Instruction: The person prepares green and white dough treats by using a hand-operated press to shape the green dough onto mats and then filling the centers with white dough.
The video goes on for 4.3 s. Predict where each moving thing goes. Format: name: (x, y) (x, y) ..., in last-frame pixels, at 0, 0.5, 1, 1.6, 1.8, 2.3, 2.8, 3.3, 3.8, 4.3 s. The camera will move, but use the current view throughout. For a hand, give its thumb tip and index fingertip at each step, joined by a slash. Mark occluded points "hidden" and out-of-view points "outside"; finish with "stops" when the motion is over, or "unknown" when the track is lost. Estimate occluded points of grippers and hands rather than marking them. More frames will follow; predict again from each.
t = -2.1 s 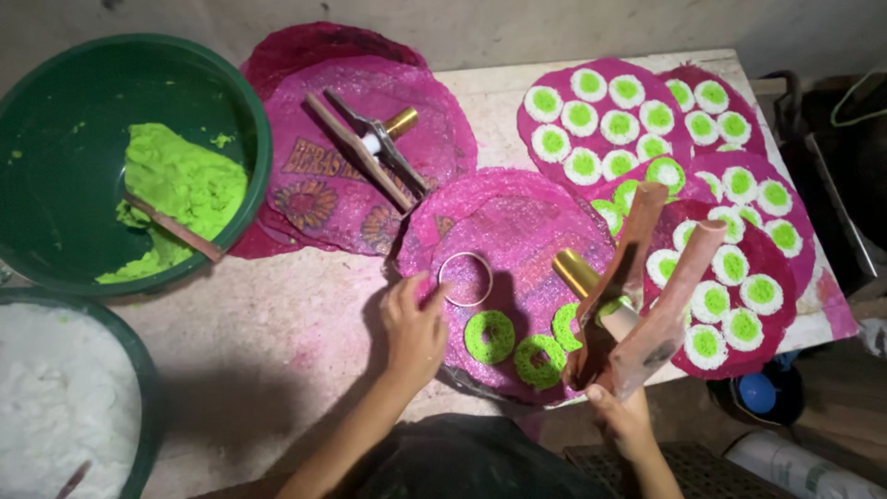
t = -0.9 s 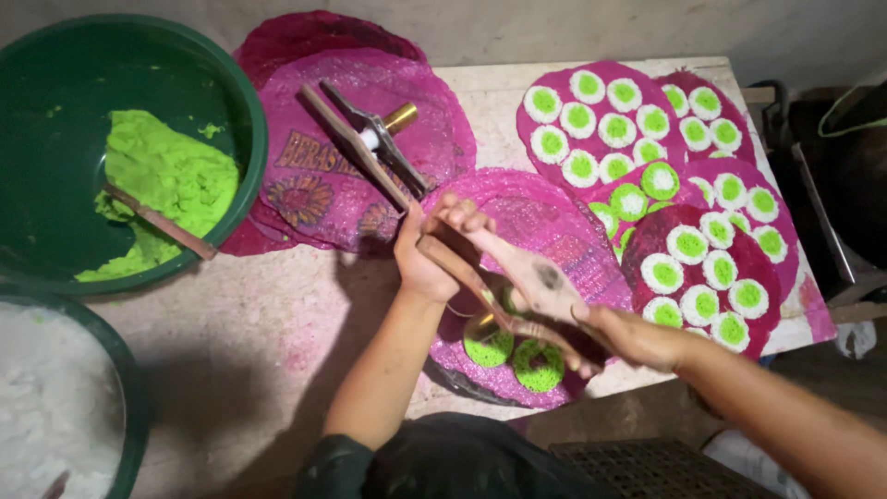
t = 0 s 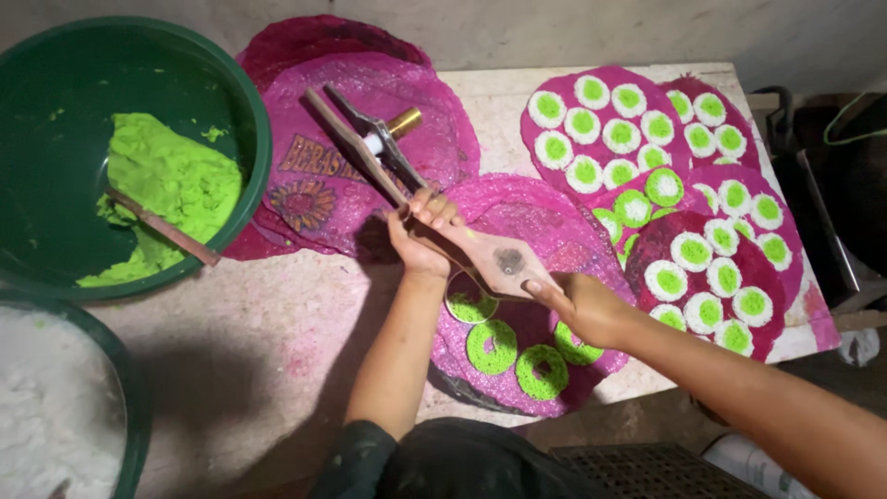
wooden dough press with brass nozzle: (496, 263) (491, 282) (627, 260) (658, 270) (635, 271) (518, 228) (516, 221) (496, 221) (611, 213) (597, 245)
thin white ring mold: (471, 298) (471, 298) (477, 297) (496, 249) stops
left hand: (399, 205)/(416, 212) (389, 220)/(409, 230) (466, 330)/(478, 259) (486, 287)/(495, 214) (492, 280)/(488, 205) (418, 162)/(437, 184) (424, 168)/(438, 187) (407, 162)/(419, 179) (500, 238)/(492, 213) (480, 275)/(485, 252)
right hand: (528, 284)/(544, 299) (521, 295)/(548, 337) (674, 296)/(623, 319) (700, 322)/(629, 318) (677, 314)/(618, 330) (560, 230)/(567, 280) (553, 220)/(568, 262) (531, 227)/(545, 259) (653, 238)/(628, 281) (632, 291)/(587, 313)

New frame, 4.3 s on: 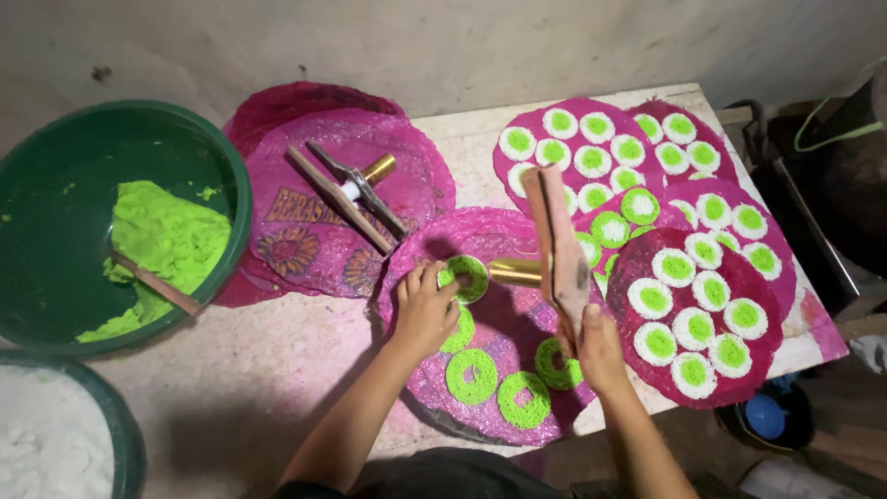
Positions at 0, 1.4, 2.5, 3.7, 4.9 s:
wooden dough press with brass nozzle: (561, 266) (626, 295) (680, 328) outside (19, 254)
thin white ring mold: (463, 280) (478, 280) (542, 332) (488, 339) (488, 339)
wooden spatula: (155, 284) (155, 284) (155, 284) (155, 284) (141, 317)
left hand: (455, 307)/(458, 283) (472, 295)/(467, 246) (545, 378)/(544, 352) outside (49, 268)/(27, 259)
right hand: (597, 308)/(562, 335) (647, 350)/(604, 362) (697, 390)/(645, 390) outside (170, 315)/(164, 318)

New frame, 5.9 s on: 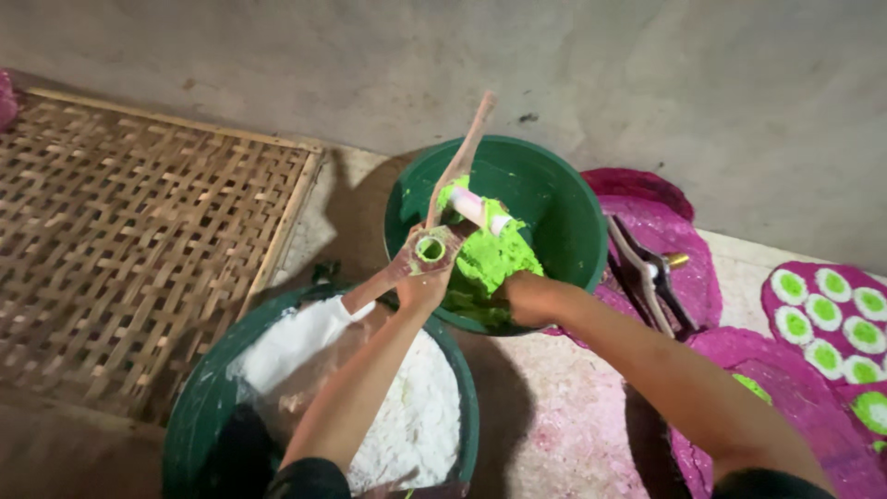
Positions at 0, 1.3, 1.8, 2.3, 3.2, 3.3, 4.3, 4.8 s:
wooden dough press with brass nozzle: (437, 233) (475, 259) (502, 269) (445, 199) outside outside outside outside
wooden spatula: (496, 298) (528, 290) (515, 291) (465, 272) (484, 272) stops
left hand: (455, 246)/(442, 229) (491, 282)/(492, 266) (506, 286)/(507, 256) (455, 221)/(440, 206) outside/(660, 494) outside outside (789, 399)/(816, 425)
right hand: (514, 307)/(499, 305) (599, 318)/(591, 309) (554, 309)/(545, 292) (509, 328)/(501, 301) outside outside outside outside

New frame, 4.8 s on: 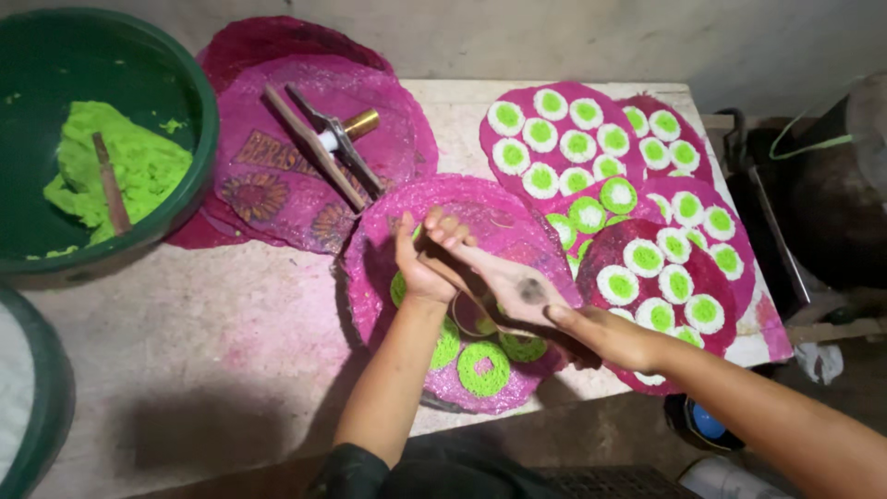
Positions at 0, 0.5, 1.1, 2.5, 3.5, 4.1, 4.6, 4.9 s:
wooden dough press with brass nozzle: (516, 291) (501, 296) (484, 292) (663, 337) (517, 242) (502, 236) (538, 217) (560, 206)
thin white ring mold: (475, 313) (475, 313) (475, 313) (502, 262) stops
left hand: (404, 213)/(428, 230) (404, 229)/(418, 240) (393, 217)/(406, 228) (481, 286)/(479, 267) (418, 183)/(443, 199) (406, 174)/(431, 190) (459, 174)/(497, 186) (510, 227)/(500, 216)
right hand: (556, 309)/(571, 361) (528, 313)/(551, 351) (509, 313)/(524, 345) (688, 388)/(625, 378) (549, 242)/(565, 284) (533, 242)/(543, 274) (579, 229)/(582, 258) (591, 227)/(582, 252)

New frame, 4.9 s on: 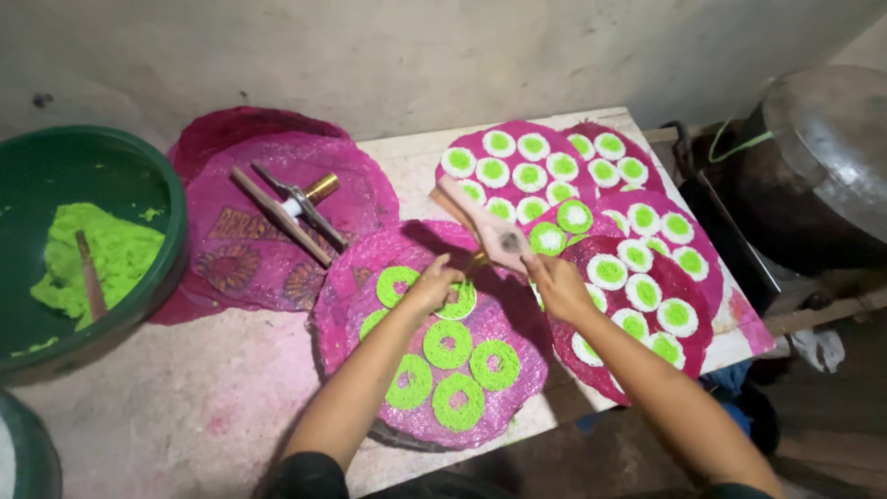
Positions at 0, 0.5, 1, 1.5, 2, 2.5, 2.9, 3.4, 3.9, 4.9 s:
wooden dough press with brass nozzle: (499, 240) (590, 295) (666, 345) (510, 479) (169, 474) outside outside outside outside outside
thin white ring mold: (453, 298) (457, 292) (499, 291) (491, 295) stops
wooden spatula: (90, 274) (90, 274) (90, 274) (90, 274) (90, 274) (90, 274) (68, 252) (76, 260) (78, 310) outside
left hand: (460, 267)/(452, 258) (467, 303)/(441, 252) (520, 323)/(501, 248) outside/(543, 490) outside outside outside outside outside outside
right hand: (529, 255)/(531, 280) (614, 338)/(575, 350) (683, 394)/(634, 392) outside/(580, 449) outside outside (34, 280)/(33, 255) (28, 267)/(36, 265) (52, 303)/(24, 311) outside

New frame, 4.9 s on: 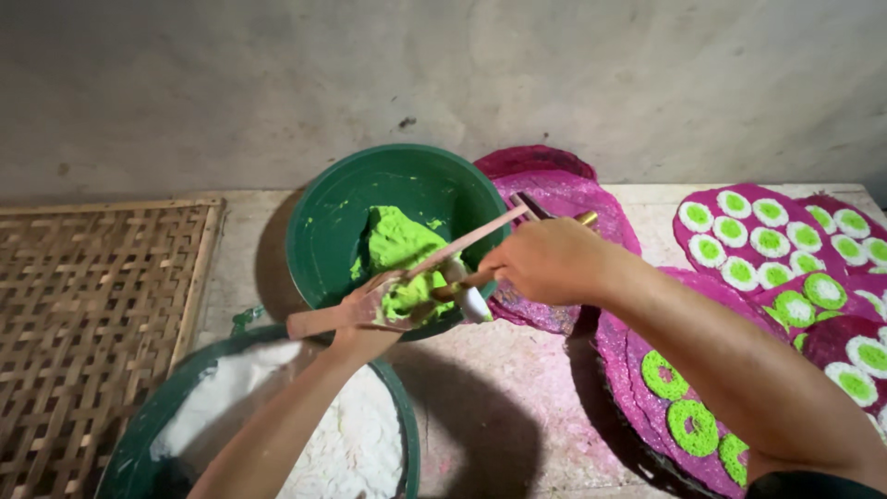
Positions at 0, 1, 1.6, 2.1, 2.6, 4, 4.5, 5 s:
wooden dough press with brass nozzle: (402, 291) (390, 282) (371, 236) (316, 213) (489, 367) outside outside outside
thin white ring mold: (783, 376) (783, 376) (783, 376) (783, 376) (783, 376) (783, 376) (783, 376) (674, 447)
wooden spatula: (464, 284) (437, 286) (444, 268) (420, 290) (417, 297) stops
pink mesh mat on round tray: (700, 388) (700, 388) (700, 388) (700, 388) (700, 388) (690, 388) (691, 386) (725, 388)
left hand: (424, 314)/(406, 276) (409, 298)/(398, 276) (398, 260)/(372, 230) (349, 243)/(346, 231) (459, 393)/(465, 355) (600, 357)/(585, 333) (583, 346)/(587, 331) (720, 451)/(729, 439)
right hand: (509, 272)/(478, 281) (483, 301)/(485, 297) (461, 293)/(449, 268) (456, 315)/(440, 283) (581, 358)/(578, 277) outside outside outside

